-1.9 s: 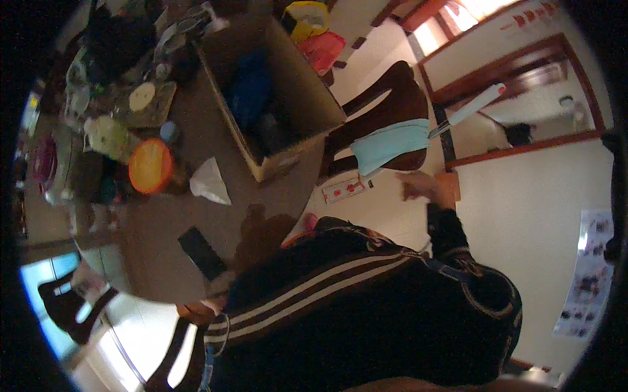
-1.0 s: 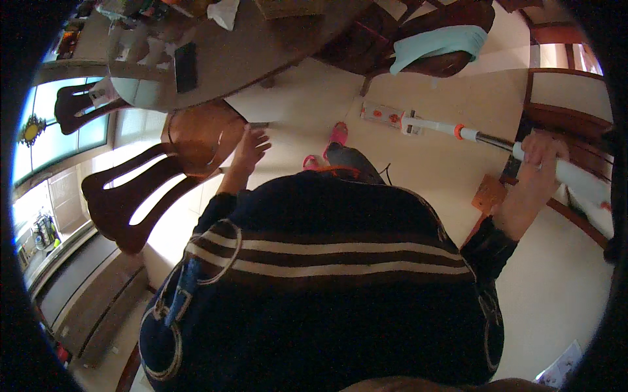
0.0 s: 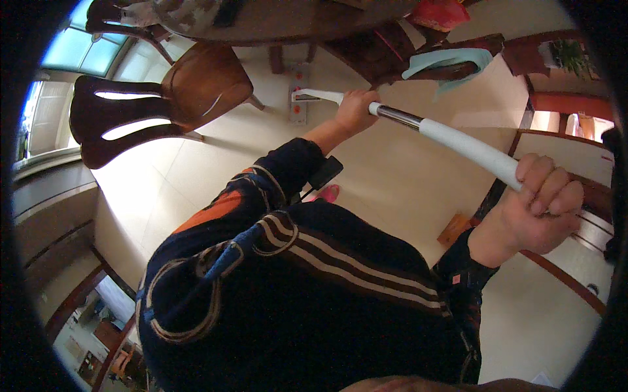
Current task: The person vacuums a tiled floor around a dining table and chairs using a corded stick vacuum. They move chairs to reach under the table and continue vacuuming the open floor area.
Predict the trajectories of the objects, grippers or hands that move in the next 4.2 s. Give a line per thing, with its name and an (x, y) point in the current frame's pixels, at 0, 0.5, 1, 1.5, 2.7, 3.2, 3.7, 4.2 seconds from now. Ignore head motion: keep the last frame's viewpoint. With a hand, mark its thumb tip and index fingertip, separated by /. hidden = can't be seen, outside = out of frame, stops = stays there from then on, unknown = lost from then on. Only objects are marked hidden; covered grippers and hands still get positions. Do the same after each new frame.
white flat mop with orange trim: (371, 108) (341, 97) (359, 135) (355, 170) (345, 130) (345, 130) (346, 129) (344, 123)
left hand: (378, 110)/(376, 104) (353, 107)/(354, 102) (359, 144)/(361, 140) (351, 177)/(353, 174) (343, 138)/(346, 135) (341, 135)/(344, 132) (344, 134)/(346, 131) (341, 130)/(344, 126)
right hand: (581, 225)/(551, 209) (482, 209)/(460, 204) (453, 233)/(441, 228) (411, 245)/(402, 239) (393, 215)/(389, 207) stops

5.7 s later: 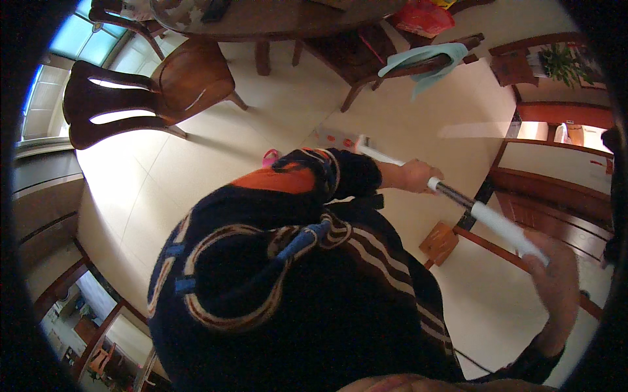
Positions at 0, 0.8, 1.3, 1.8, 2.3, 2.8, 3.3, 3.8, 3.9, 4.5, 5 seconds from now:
white flat mop with orange trim: (430, 181) (437, 80) (462, 43) stops
left hand: (431, 194)/(434, 182) (207, 124)/(200, 126) (180, 70)/(194, 72) (170, 51)/(184, 52) (172, 46)/(183, 46) (192, 66)/(207, 70) (209, 114)/(209, 124) (200, 171)/(204, 179) (208, 175)/(212, 182) (214, 126)/(219, 130) (207, 139)/(209, 146)
right hand: (527, 257)/(530, 233) (482, 4)/(502, 7) (383, 34)/(381, 41) (358, 35)/(337, 40) (351, 39)/(342, 44) (348, 35)/(341, 43) (341, 36)/(345, 42) (283, 39)/(299, 21) (288, 39)/(302, 20) (295, 43)/(305, 20) (291, 47)/(302, 23)

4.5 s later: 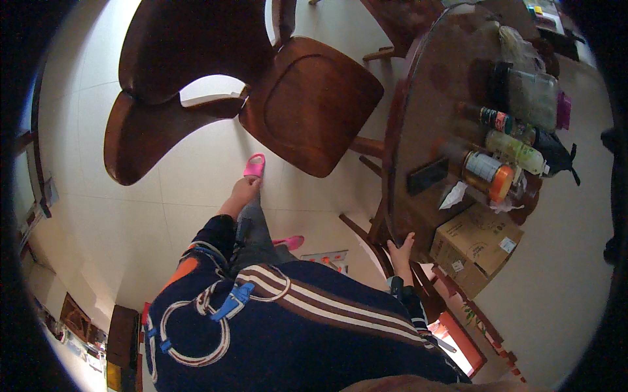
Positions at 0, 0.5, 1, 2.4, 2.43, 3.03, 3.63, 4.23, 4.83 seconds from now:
white flat mop with orange trim: (334, 263) (334, 263) (334, 263) (341, 346) (338, 345) (249, 345) (131, 273) (123, 202) outside
wooden dining chair with a plastic bag: (402, 18) (402, 18) (402, 18) (402, 18) (402, 18) (402, 18) (402, 18) (402, 18) outside
left hand: (260, 180)/(257, 180) (239, 176)/(232, 177) (238, 163)/(223, 168) (155, 143)/(148, 136) (152, 138)/(144, 134) (109, 98)/(101, 97) unknown
right hand: (388, 241)/(414, 231) (383, 237)/(410, 227) (373, 224)/(396, 213) outside outside outside outside (157, 300)/(142, 305) unknown

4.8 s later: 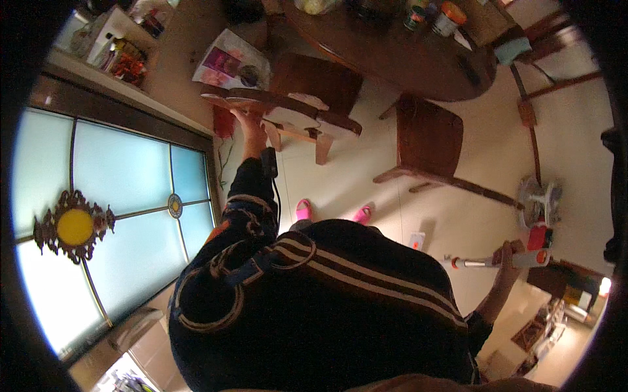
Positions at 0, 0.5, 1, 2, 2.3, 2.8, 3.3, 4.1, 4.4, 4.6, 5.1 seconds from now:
white flat mop with orange trim: (456, 263) (411, 249) (401, 207) (423, 177) (408, 184) (401, 143) (388, 116) (402, 144) (425, 194) (433, 220) (489, 298)
wooden dining chair with a plastic bag: (299, 103) (300, 107) (273, 137) (258, 152) stops
left hand: (229, 110)/(250, 103) (215, 102)/(233, 87) (187, 136)/(198, 122) (329, 211)/(331, 218) (396, 169)/(396, 179) (392, 140)/(389, 142) (386, 122)/(383, 124) (404, 151)/(401, 156) (426, 197)/(424, 209) (435, 219)/(430, 231) (447, 238)/(436, 251)
right hand: (504, 242)/(508, 252) (467, 243)/(472, 255) (508, 223)/(504, 237) (440, 213)/(446, 208) (436, 279)/(445, 266) (425, 216)/(434, 215) (408, 194)/(418, 190) (435, 227)/(443, 226) (492, 281)/(485, 283) (511, 306)/(500, 303) (570, 337)/(567, 326)

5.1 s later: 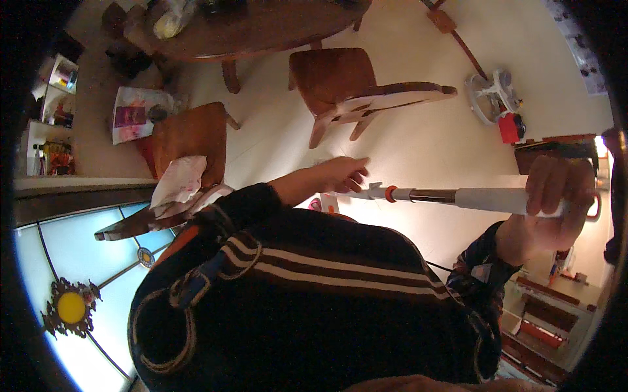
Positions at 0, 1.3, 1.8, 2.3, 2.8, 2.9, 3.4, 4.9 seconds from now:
white flat mop with orange trim: (392, 194) (422, 132) (416, 128) (416, 128) (416, 128) (416, 128) (416, 128) (473, 179)
wooden dining chair with a plastic bag: (184, 171) (184, 171) (184, 171) (179, 181) (186, 171) (192, 164) (202, 139) (220, 122)
left hand: (366, 160)/(365, 179) (117, 255)/(123, 249) (105, 259)/(112, 261) (96, 239)/(101, 229) (109, 230)/(113, 226) (116, 225)/(120, 219) (116, 180)/(120, 176) (259, 106)/(259, 109)
right hand: (585, 197)/(570, 181) (455, 84)/(461, 76) (298, 153)/(300, 152) (183, 199)/(185, 212) (207, 174)/(208, 184) (220, 161)/(223, 170) (231, 138)/(225, 146) (520, 157)/(518, 165)

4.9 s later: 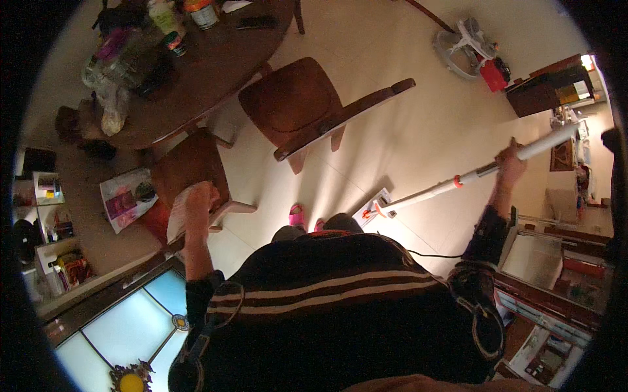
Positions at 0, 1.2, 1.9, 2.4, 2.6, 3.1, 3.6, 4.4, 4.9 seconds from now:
white flat mop with orange trim: (458, 181) (484, 30) outside outside outside outside outside outside outside
left hand: (209, 188)/(212, 188) (335, 13)/(334, 18) (382, 24)/(372, 32) (286, 52)/(286, 54) (258, 68)/(261, 67) (256, 61)/(255, 64) (261, 62)/(260, 68) (272, 58)/(270, 65) (273, 53)/(271, 60)
right hand: (511, 136)/(509, 147) (503, 17)/(506, 20) outside outside outside outside outside outside outside

